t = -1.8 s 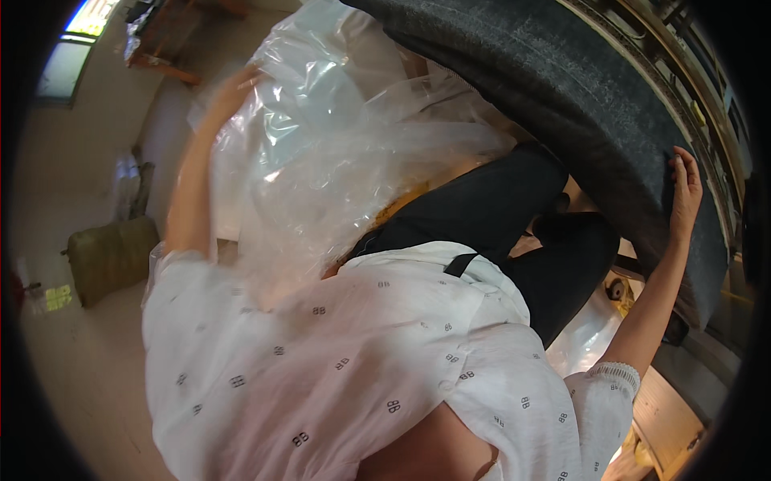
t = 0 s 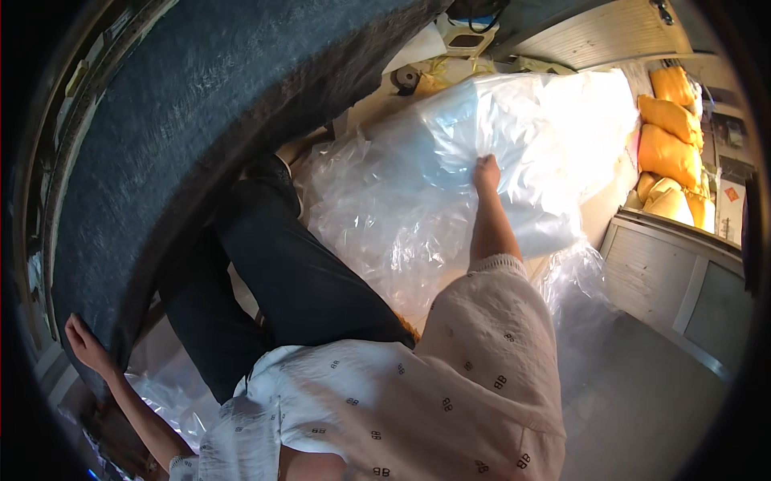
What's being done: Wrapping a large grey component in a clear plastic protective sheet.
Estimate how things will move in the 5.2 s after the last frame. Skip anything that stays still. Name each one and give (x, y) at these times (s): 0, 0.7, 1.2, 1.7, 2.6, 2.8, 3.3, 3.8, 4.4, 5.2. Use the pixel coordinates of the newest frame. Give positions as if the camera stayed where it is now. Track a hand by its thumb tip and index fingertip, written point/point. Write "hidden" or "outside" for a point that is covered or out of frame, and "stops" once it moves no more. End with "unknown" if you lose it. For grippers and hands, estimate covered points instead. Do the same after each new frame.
clear plastic sheet: (470, 168) (511, 241) (323, 465) (188, 278) (144, 330) (121, 324) (124, 308) (123, 380) (164, 240) (152, 461)
long clear plastic sheet: hidden hidden hidden hidden (166, 479) (166, 479) (166, 479) (166, 479) (198, 426) outside
left hand: (74, 324)/(74, 318) (128, 256)/(117, 225) (118, 317)/(121, 298) unknown
right hand: (475, 158)/(484, 162) (532, 169)/(523, 171) unknown

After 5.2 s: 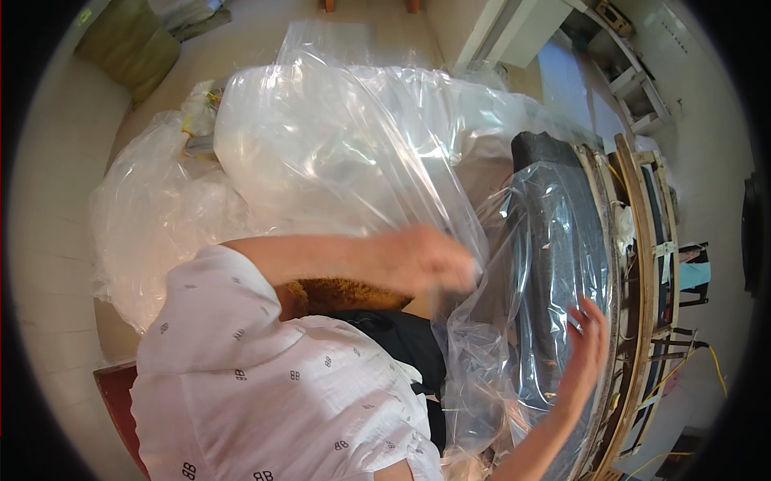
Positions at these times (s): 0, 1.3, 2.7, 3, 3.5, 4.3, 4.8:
clear plastic sheet: (530, 313) hidden hidden (534, 368) (542, 339) (543, 324) (550, 357)
long clear plastic sheet: (385, 168) (561, 455) (580, 407) hidden hidden hidden hidden
left hand: (459, 279)/(454, 276) outside (632, 155)/(629, 159) (565, 200)/(559, 193) (590, 196)/(583, 189) (589, 160)/(587, 157) (591, 143)/(588, 136)
right hand: (593, 324)/(590, 303) outside outside outside outside outside outside

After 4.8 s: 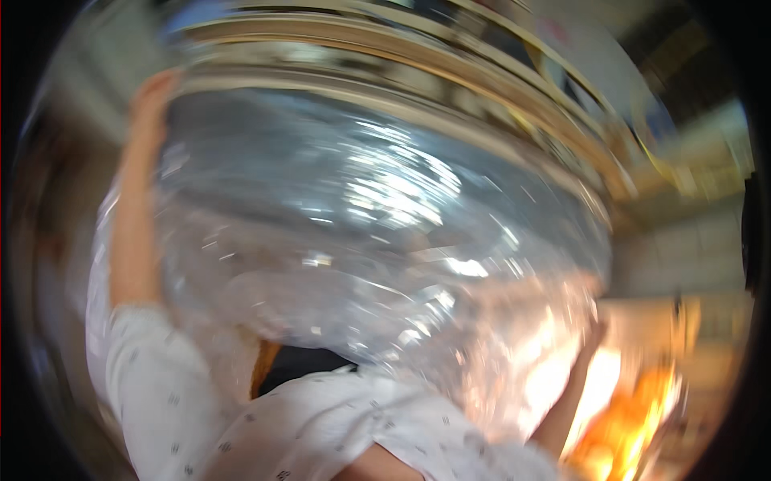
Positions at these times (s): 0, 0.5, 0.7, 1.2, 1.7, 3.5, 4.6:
clear plastic sheet: (361, 234) (435, 250) (413, 253) (414, 291) (417, 249) (430, 250) (371, 332)
left hand: (170, 80)/(169, 77) (159, 95)/(159, 91) (91, 129)/(96, 126) (52, 245)/(55, 233) (139, 109)/(138, 108) (91, 98)/(84, 90) (78, 150)/(76, 144)
right hand: (590, 315)/(586, 311) (594, 218)/(595, 219) (560, 195)/(562, 196) (546, 199)/(548, 196) (604, 201)/(602, 200) (595, 225)/(592, 238) (522, 373)/(527, 369)

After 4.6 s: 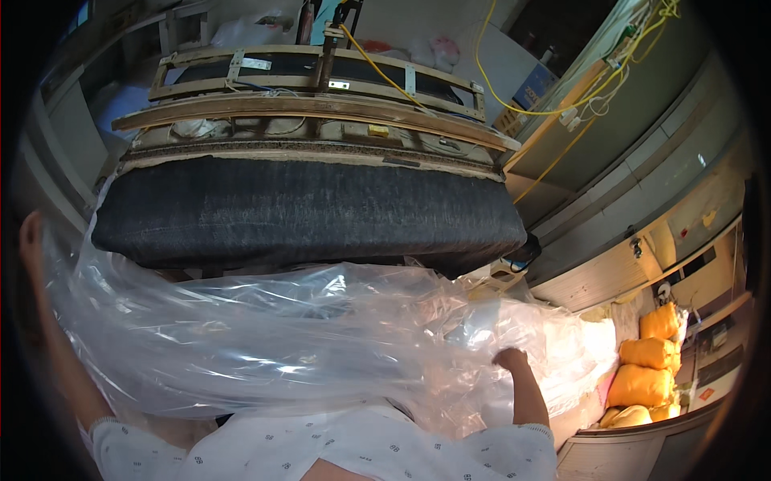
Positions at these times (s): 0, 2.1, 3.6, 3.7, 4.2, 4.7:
clear plastic sheet: (295, 337) (221, 268) (360, 269) (361, 269) (346, 271) (343, 243)
left hand: (64, 208)/(62, 204) (160, 161)/(157, 166) (102, 201)/(100, 199) (102, 201)/(101, 199) (75, 213)/(76, 209) (62, 205)/(67, 200)
right hand: (499, 369)/(505, 364) (278, 259)/(286, 267) (508, 208)/(519, 204) (504, 211)/(511, 208) (476, 190)/(479, 191) (529, 152)/(528, 151)

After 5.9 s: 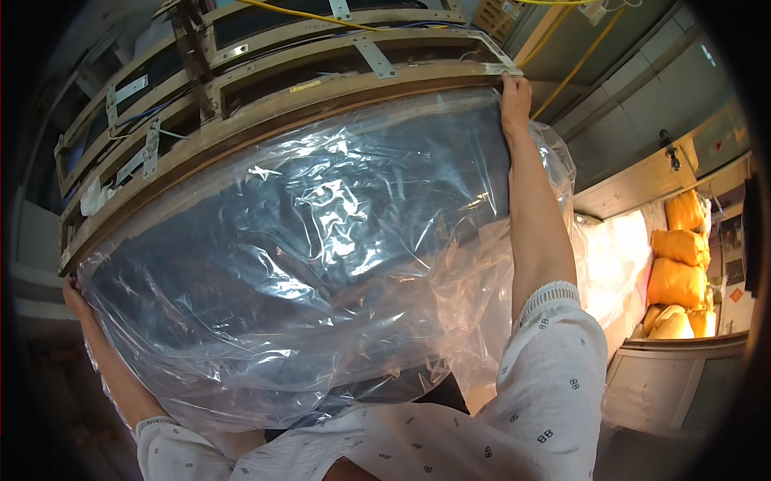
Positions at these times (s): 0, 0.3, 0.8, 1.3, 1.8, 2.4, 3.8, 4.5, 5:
clear plastic sheet: (325, 253) (331, 253) (323, 340) (397, 358) (366, 391) (433, 319) (274, 313) (324, 353) (317, 314)
left hand: (67, 278)/(72, 275) (83, 272)/(84, 273) (84, 275)/(76, 253) (175, 341)/(179, 335) unknown
right hand: (503, 76)/(508, 85) (502, 80)/(502, 86) (484, 200)/(484, 209) (517, 237)/(509, 229) (507, 295)/(516, 288) (681, 161)/(686, 147) (421, 347)/(401, 333) (498, 394)/(500, 384) (484, 179)/(492, 173)

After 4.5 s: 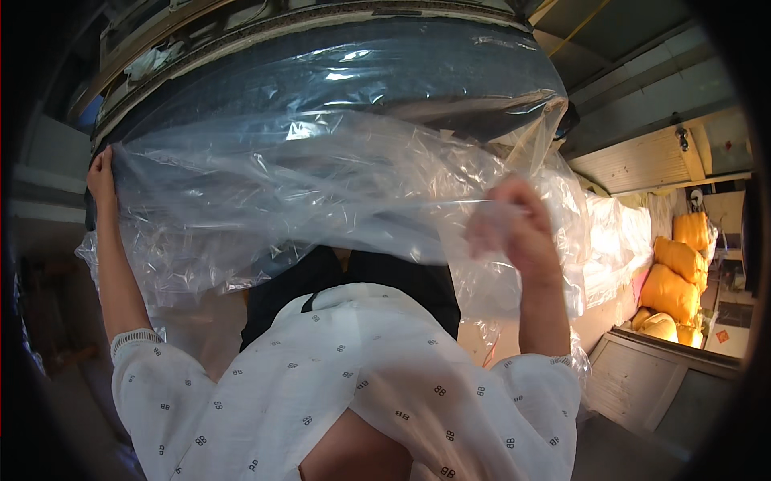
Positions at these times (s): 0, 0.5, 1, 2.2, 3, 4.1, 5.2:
clear plastic sheet: (325, 180) (327, 148) (322, 139) (324, 151) (311, 140) (323, 118) (339, 185)
left hand: (107, 147)/(108, 151) (108, 160)/(109, 160) (107, 160)/(109, 161) (73, 213)/(75, 206) (98, 147)/(98, 148) (103, 121)/(107, 120) (91, 218)/(87, 203)
right hand: (501, 211)/(503, 197) (493, 64)/(501, 62) (491, 50)/(497, 47) (451, 46)/(450, 37) (485, 7)/(488, 9) (501, 1)/(505, 12) (380, 80)/(384, 64)

